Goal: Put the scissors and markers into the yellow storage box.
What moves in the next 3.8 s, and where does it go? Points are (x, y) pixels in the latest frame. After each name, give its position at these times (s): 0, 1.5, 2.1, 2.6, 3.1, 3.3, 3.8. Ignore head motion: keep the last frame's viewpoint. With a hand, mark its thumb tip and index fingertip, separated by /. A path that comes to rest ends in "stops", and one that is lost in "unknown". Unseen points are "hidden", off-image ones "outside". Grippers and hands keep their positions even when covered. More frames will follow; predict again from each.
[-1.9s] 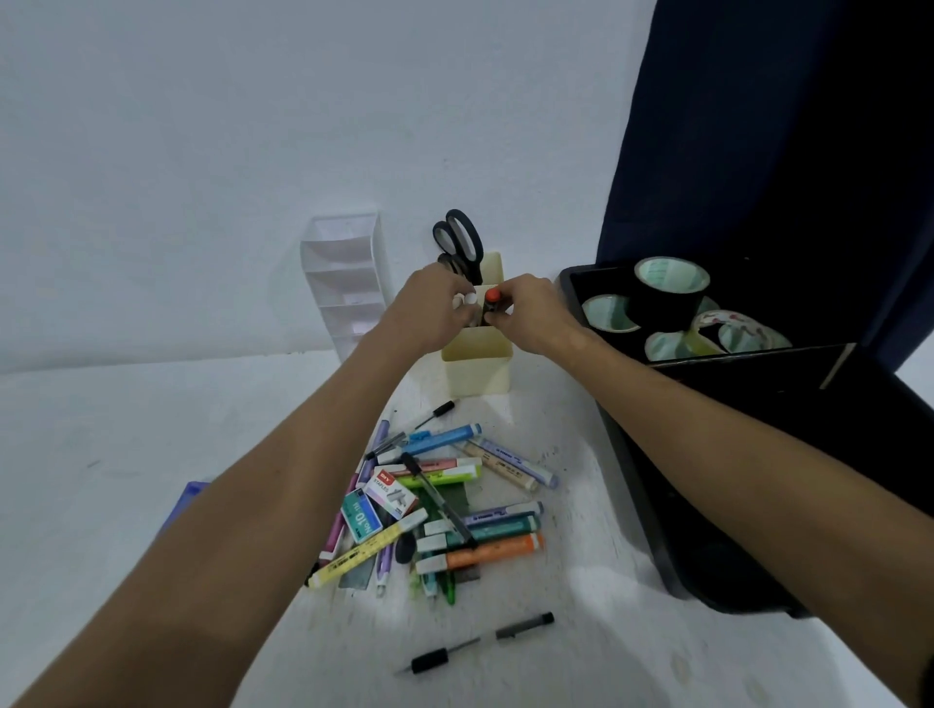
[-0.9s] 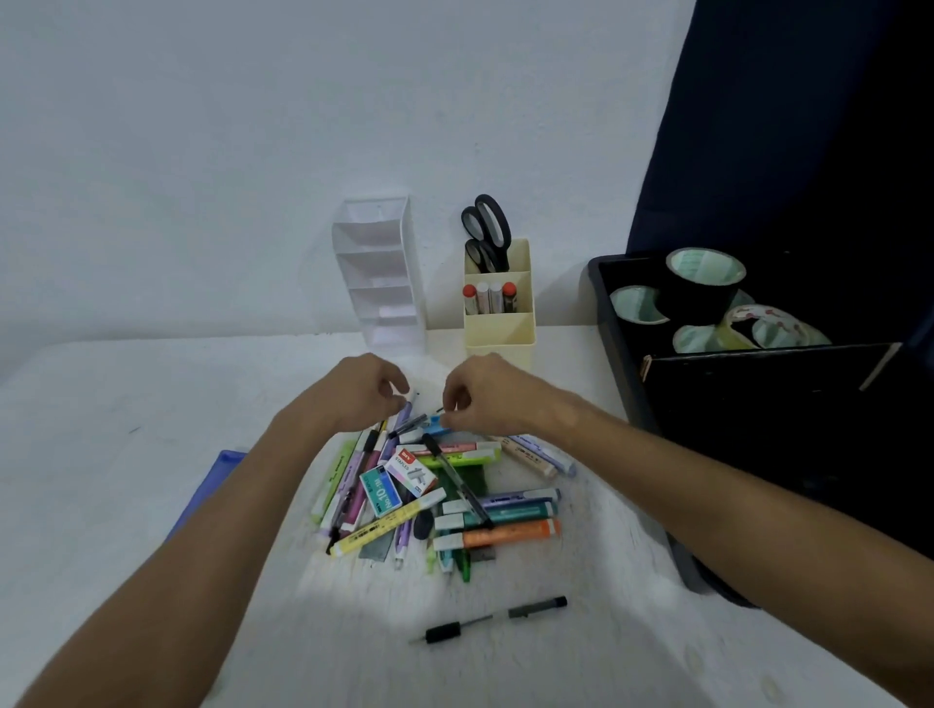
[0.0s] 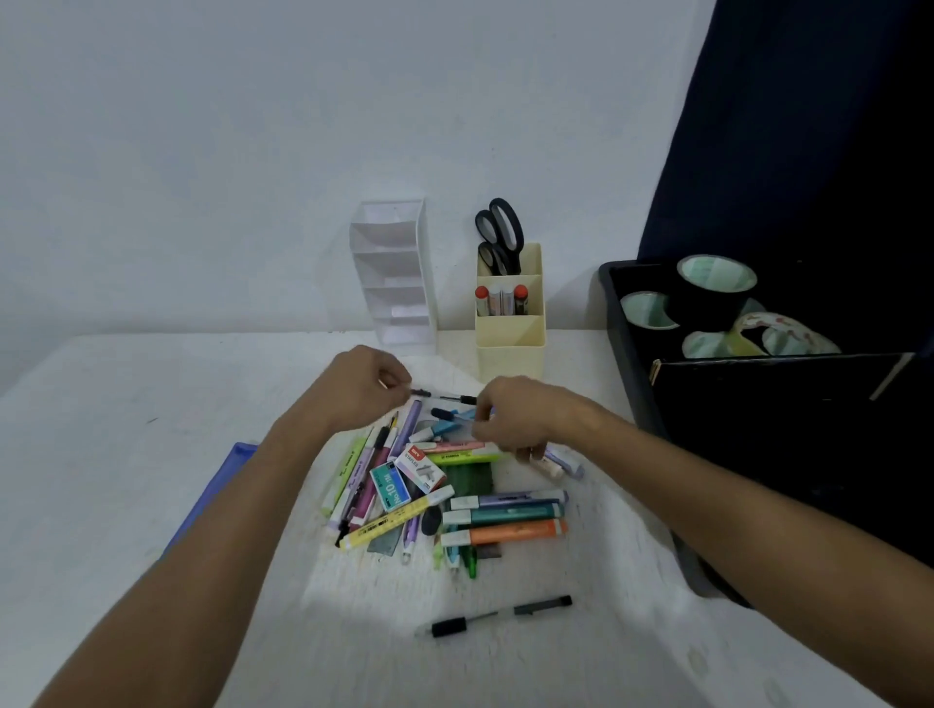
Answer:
black and clear pen: (435, 396) (469, 323) (477, 332) stops
black and clear pen: (460, 418) (494, 328) (490, 333) stops
black and clear pen: (375, 450) hidden hidden hidden (370, 453) (375, 454) (342, 449)
small white and red box: (419, 469) (419, 469) (419, 469) (418, 466) (466, 434) (486, 428) hidden
left hand: (409, 387)/(410, 382) (480, 328)/(482, 317) (480, 333)/(480, 322) (369, 458)/(366, 447) (371, 476)/(354, 480) (374, 467)/(359, 465) (360, 457)/(339, 460)
right hand: (470, 427)/(481, 428) (495, 340)/(485, 329) (493, 346)/(488, 318) (394, 466)/(385, 428) (461, 448)/(441, 427) (473, 442)/(463, 418) (452, 447)/(439, 410)

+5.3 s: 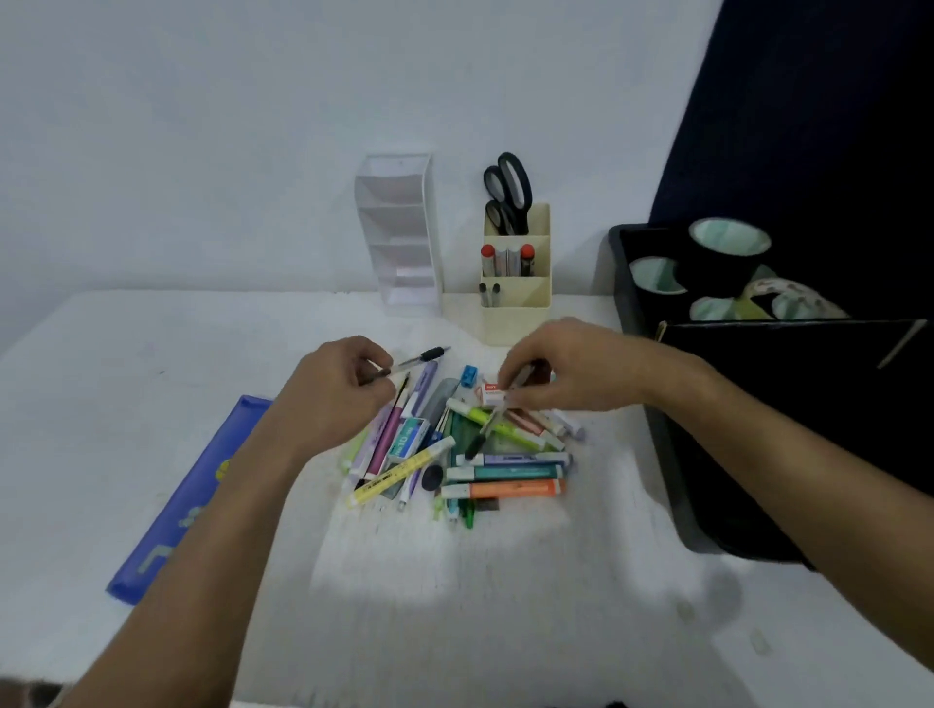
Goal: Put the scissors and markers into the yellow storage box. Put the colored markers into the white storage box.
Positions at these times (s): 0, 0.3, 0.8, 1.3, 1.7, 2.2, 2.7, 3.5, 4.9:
black and clear pen: (401, 366) (449, 233) (513, 273) (518, 286) (513, 293) stops
black and clear pen: (499, 410) (572, 232) (543, 277) (533, 291) (523, 293) stops
yellow highlighter: (403, 470) (403, 470) (403, 470) (403, 470) (403, 470) (403, 470) (381, 489) (426, 271) (375, 201)
pale lilac highlighter: (368, 442) (368, 442) (368, 442) (368, 442) (368, 442) (368, 442) (359, 435) (312, 260) (354, 194)
left hand: (387, 379)/(393, 367) (460, 224)/(447, 221) (512, 270)/(514, 265) (515, 292)/(523, 275) (476, 292)/(483, 251) (355, 418)/(354, 405) (370, 461)/(356, 453) (297, 269)/(308, 263) (362, 196)/(363, 205)
right hand: (502, 397)/(495, 390) (570, 230)/(576, 214) (545, 278)/(543, 275) (530, 304)/(521, 285) (526, 305)/(530, 277) (395, 448)/(386, 440) (384, 495)/(388, 481) (413, 245)/(403, 223) (379, 200)/(369, 202)

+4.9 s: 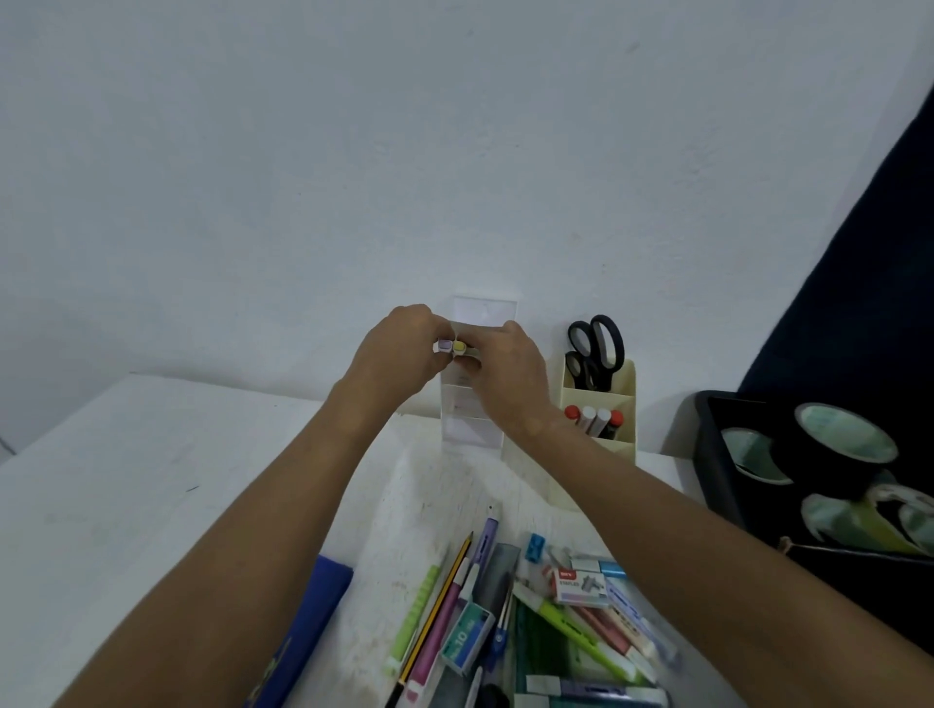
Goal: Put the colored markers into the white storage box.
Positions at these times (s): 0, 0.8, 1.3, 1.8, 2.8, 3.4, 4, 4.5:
pale green highlighter: (416, 612) (416, 612) (420, 614) (426, 574) (484, 326) (472, 352) stops
purple highlighter: (482, 549) (482, 549) (474, 572) (472, 576) (521, 320) (489, 352) stops
left hand: (449, 343)/(446, 349) (447, 403)/(442, 351) (418, 622)/(398, 633) (398, 587)/(395, 590) (483, 328)/(475, 317) (484, 356)/(476, 348) (489, 357)/(477, 339) (465, 412)/(461, 361)
right hand: (463, 347)/(452, 346) (481, 390)/(472, 343) (491, 580)/(465, 570) (475, 579)/(462, 568) (524, 327)/(518, 321) (487, 354)/(480, 348) (494, 351)/(483, 333) (498, 409)/(484, 362)

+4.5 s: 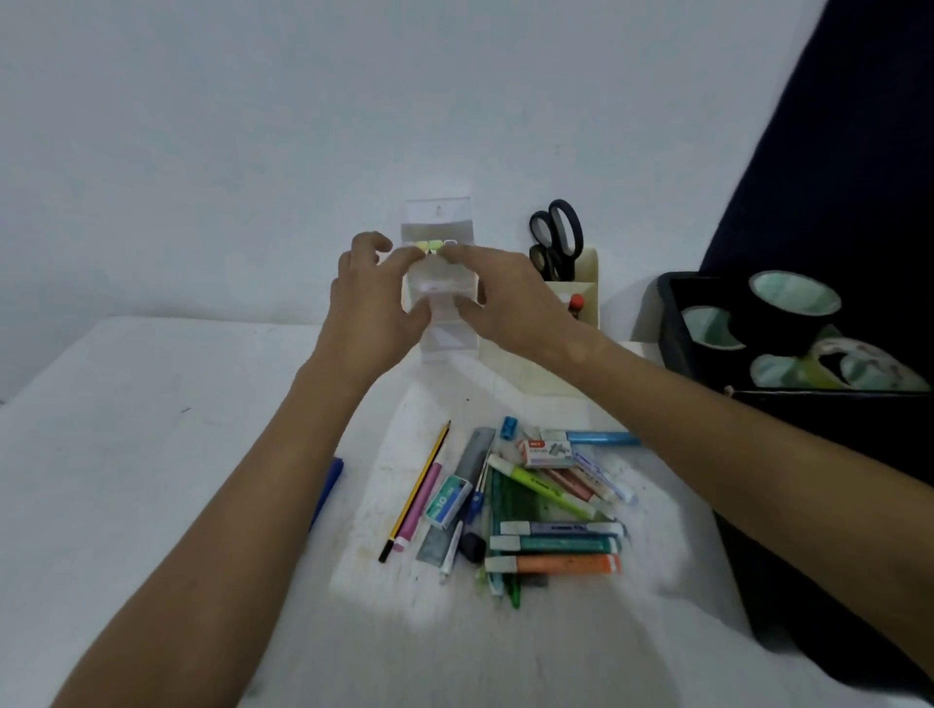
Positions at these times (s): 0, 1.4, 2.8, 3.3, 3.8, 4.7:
magenta highlighter: (417, 504) (428, 475) (401, 273) (413, 287) stops
gray-violet highlighter: (560, 528) (538, 501) (457, 280) (429, 287) stops
left hand: (427, 302)/(418, 253) (408, 497)/(404, 503) (405, 275)/(398, 264) (419, 284)/(416, 280) (415, 285)/(419, 286) (474, 410)/(479, 391)
right hand: (458, 296)/(441, 252) (556, 515)/(556, 501) (449, 280)/(446, 267) (425, 286)/(419, 281) (438, 291)/(429, 288) (542, 437)/(534, 431)

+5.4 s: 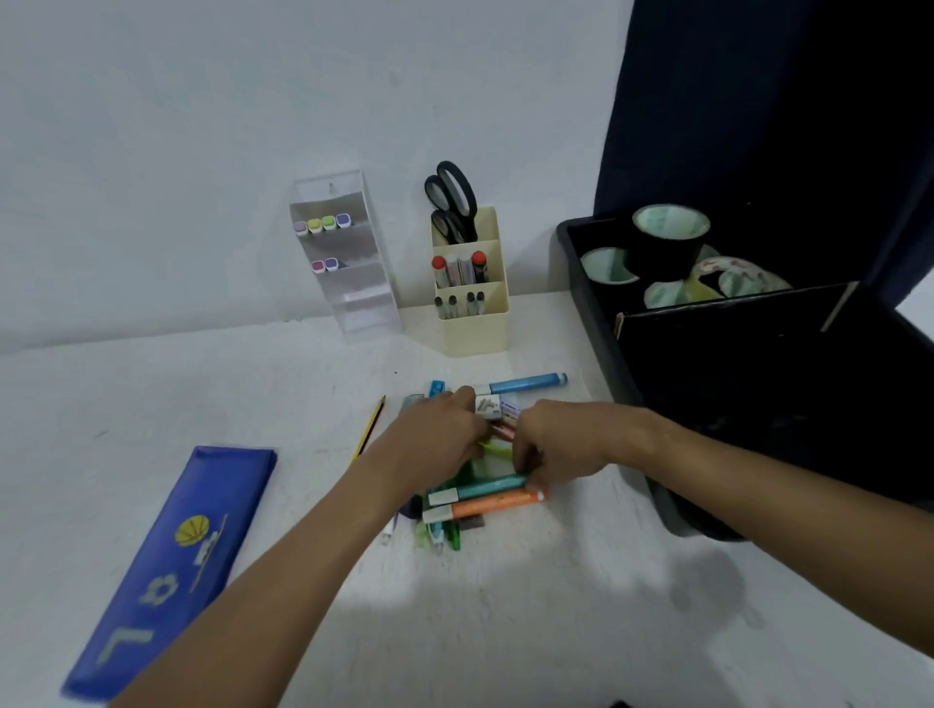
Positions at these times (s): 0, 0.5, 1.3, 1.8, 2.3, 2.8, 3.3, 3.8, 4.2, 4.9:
neon lime highlighter: (489, 447) (381, 308) (306, 220) (332, 254) (344, 262) stops
teal highlighter: (482, 488) (458, 352) (364, 232) (361, 250) (360, 261) stops
pale periwinkle highlighter: (529, 419) (529, 419) (529, 419) (529, 419) (529, 419) (529, 419) (529, 419) (529, 419) (531, 426) (411, 315)
blue highlighter: (520, 384) (520, 384) (520, 384) (520, 384) (520, 384) (520, 384) (520, 384) (520, 384) (530, 383) (488, 338)
left hand: (483, 439)/(482, 433) (386, 310)/(404, 294) (307, 219)/(302, 203) (337, 257)/(343, 244) (340, 260)/(341, 257) (340, 262)/(342, 264) (373, 317)/(375, 296) (506, 388)/(509, 370) (527, 417)/(536, 408) (421, 322)/(428, 292)
right hand: (522, 482)/(513, 474) (467, 322)/(454, 329) (362, 234)/(365, 228) (354, 249)/(346, 238) (362, 261)/(358, 265) (368, 270)/(361, 266) (439, 306)/(421, 293) (545, 363)/(527, 358) (549, 368)/(536, 363) (504, 322)/(505, 335)

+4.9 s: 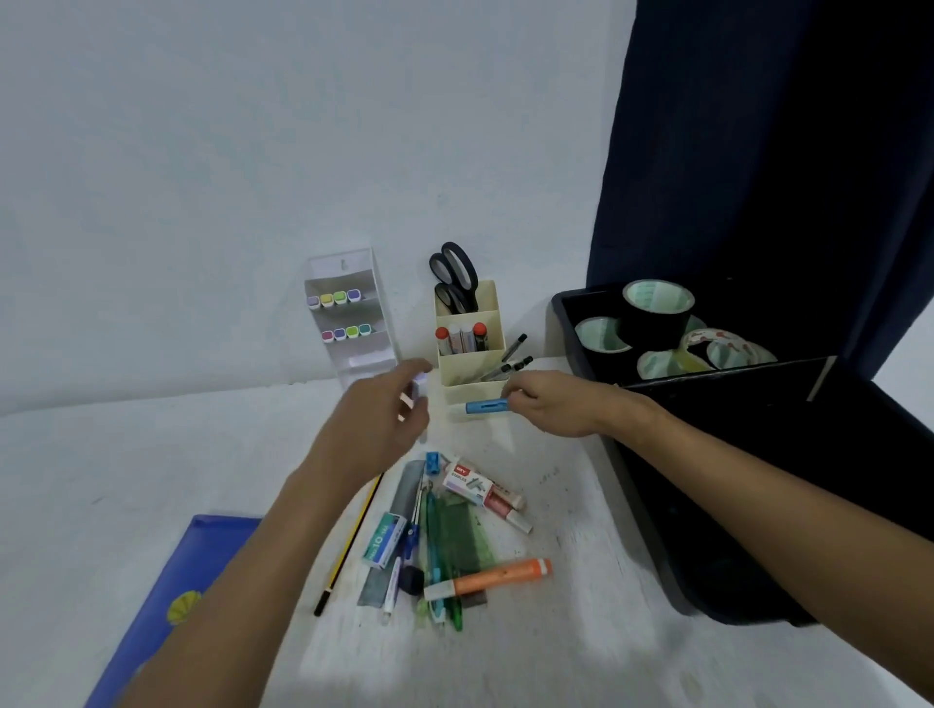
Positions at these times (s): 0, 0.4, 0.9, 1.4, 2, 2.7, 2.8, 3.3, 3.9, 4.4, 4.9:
pale periwinkle highlighter: (416, 385) (329, 352) (331, 359) (338, 368) (342, 369) (338, 366) (338, 366) (338, 366) (338, 366) (338, 366) hidden
blue highlighter: (489, 406) (414, 354) (365, 365) (356, 366) (353, 367) (350, 364) (350, 364) (350, 364) (350, 364) (350, 364) hidden
salmon pink highlighter: (508, 506) (508, 506) (508, 506) (508, 506) (508, 506) (508, 506) (508, 506) (508, 515) (456, 450) (393, 404) (344, 359)
beige highlighter: (499, 491) (499, 491) (499, 491) (499, 491) (499, 491) (499, 491) (499, 491) (509, 481) (512, 471) (477, 431) (400, 355)
left hand: (426, 393)/(433, 364) (327, 357)/(335, 337) (332, 359)/(332, 348) (338, 359)/(338, 354) (338, 361)/(341, 362) (390, 426)/(392, 411) (416, 444)/(421, 434) (510, 500)/(511, 492) (455, 416)/(462, 419) (368, 408)/(385, 426) (335, 354)/(330, 344)
right hand: (504, 392)/(505, 404) (416, 351)/(416, 343) (354, 368)/(354, 353) (345, 368)/(348, 356) (355, 368)/(352, 362) (443, 439)/(437, 428) (476, 463)/(476, 451) (524, 484)/(524, 475) (546, 492)/(545, 474) (497, 411)/(484, 420) (410, 361)/(408, 353)

